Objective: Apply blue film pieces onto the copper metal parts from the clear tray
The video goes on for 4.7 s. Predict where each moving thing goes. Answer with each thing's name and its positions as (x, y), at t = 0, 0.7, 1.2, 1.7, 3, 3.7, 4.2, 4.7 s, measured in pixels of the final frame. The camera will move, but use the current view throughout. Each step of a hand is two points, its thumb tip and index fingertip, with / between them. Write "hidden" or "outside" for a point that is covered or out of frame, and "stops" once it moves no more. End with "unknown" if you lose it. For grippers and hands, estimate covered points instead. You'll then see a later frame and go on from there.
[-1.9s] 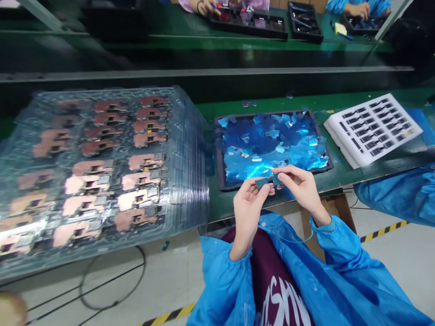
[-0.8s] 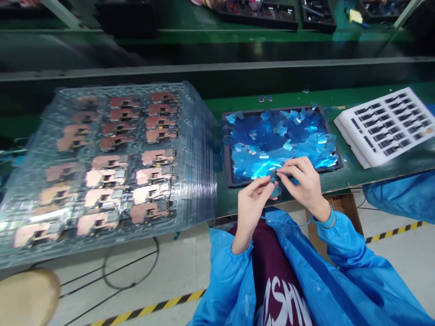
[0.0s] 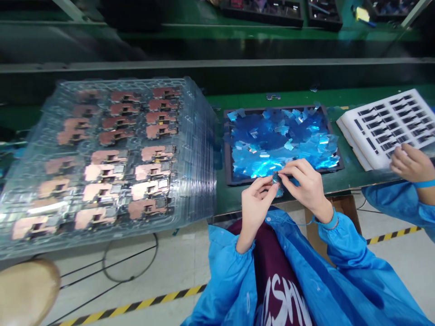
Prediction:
small copper metal part with blue film: (277, 180) (274, 174) (263, 170) (261, 173) hidden hidden hidden hidden
small copper metal part with blue film: hidden hidden hidden hidden hidden hidden (230, 132) (238, 143)
left hand: (280, 185)/(275, 179) (272, 179)/(270, 172) (261, 171)/(259, 166) (261, 170)/(258, 170) unknown
right hand: (281, 174)/(278, 177) (283, 183)/(273, 182) (290, 192)/(282, 194) (299, 137)/(297, 129) (328, 95)/(321, 96) (287, 99)/(301, 93) (237, 151)/(207, 108) (240, 131)/(241, 143)

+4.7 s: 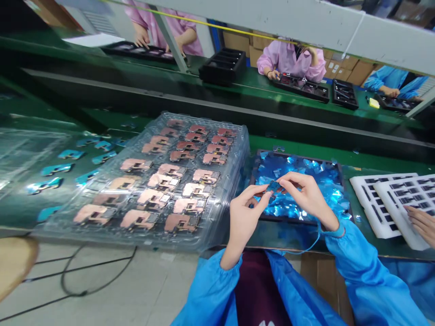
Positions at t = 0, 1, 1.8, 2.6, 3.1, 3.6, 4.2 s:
small copper metal part with blue film: (273, 188) (259, 183) (259, 182) (264, 189) (266, 191) (267, 192) (265, 203)
left hand: (271, 193)/(271, 189) (261, 186)/(258, 179) (263, 186)/(256, 183) (268, 191)/(257, 191) (273, 194)/(259, 195) (274, 194)/(260, 191) (265, 212)/(254, 201)
right hand: (280, 182)/(275, 188) (289, 202)/(279, 205) (288, 188)/(284, 179) (276, 190)/(276, 188) (274, 188)/(279, 189) (275, 191)/(277, 193) (279, 203)/(271, 208)

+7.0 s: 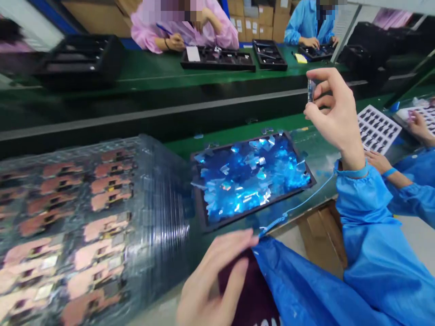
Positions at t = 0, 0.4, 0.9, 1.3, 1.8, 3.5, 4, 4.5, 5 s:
small copper metal part with blue film: (311, 91) (232, 209) (225, 225) (228, 221) (229, 221) outside hidden hidden hidden
small copper metal part with blue film: hidden hidden hidden hidden hidden hidden hidden (239, 127) (191, 214)
left hand: (246, 246)/(252, 234) (236, 228)/(233, 209) (226, 231)/(228, 225) (231, 228)/(232, 220) (223, 231)/(229, 216) outside unknown
right hand: (301, 105)/(310, 79) (228, 214)/(229, 193) (226, 221)/(228, 222) (232, 214)/(224, 215) (239, 215)/(224, 218) (268, 151)/(265, 150) (280, 123)/(291, 123) (245, 141)/(234, 100) (188, 216)/(200, 207)

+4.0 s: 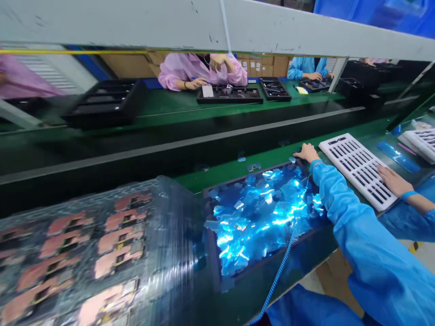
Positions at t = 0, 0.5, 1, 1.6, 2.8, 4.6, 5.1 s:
small copper metal part with blue film: hidden (266, 169) (222, 284) (218, 291) (207, 294) hidden hidden
right hand: (291, 151)/(301, 150) (270, 182)/(262, 145) (221, 291)/(230, 272) (226, 274)/(216, 285) (261, 311)/outside unknown

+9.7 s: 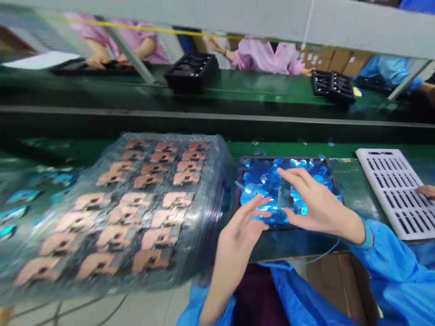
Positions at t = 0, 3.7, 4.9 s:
small copper metal part with blue film: hidden (302, 154) (252, 220)
left hand: (262, 221)/(261, 203) (273, 213)/(273, 197) (247, 227)/(253, 212)
right hand: (289, 206)/(278, 171) (309, 165)/(307, 144) (261, 221)/(254, 222)

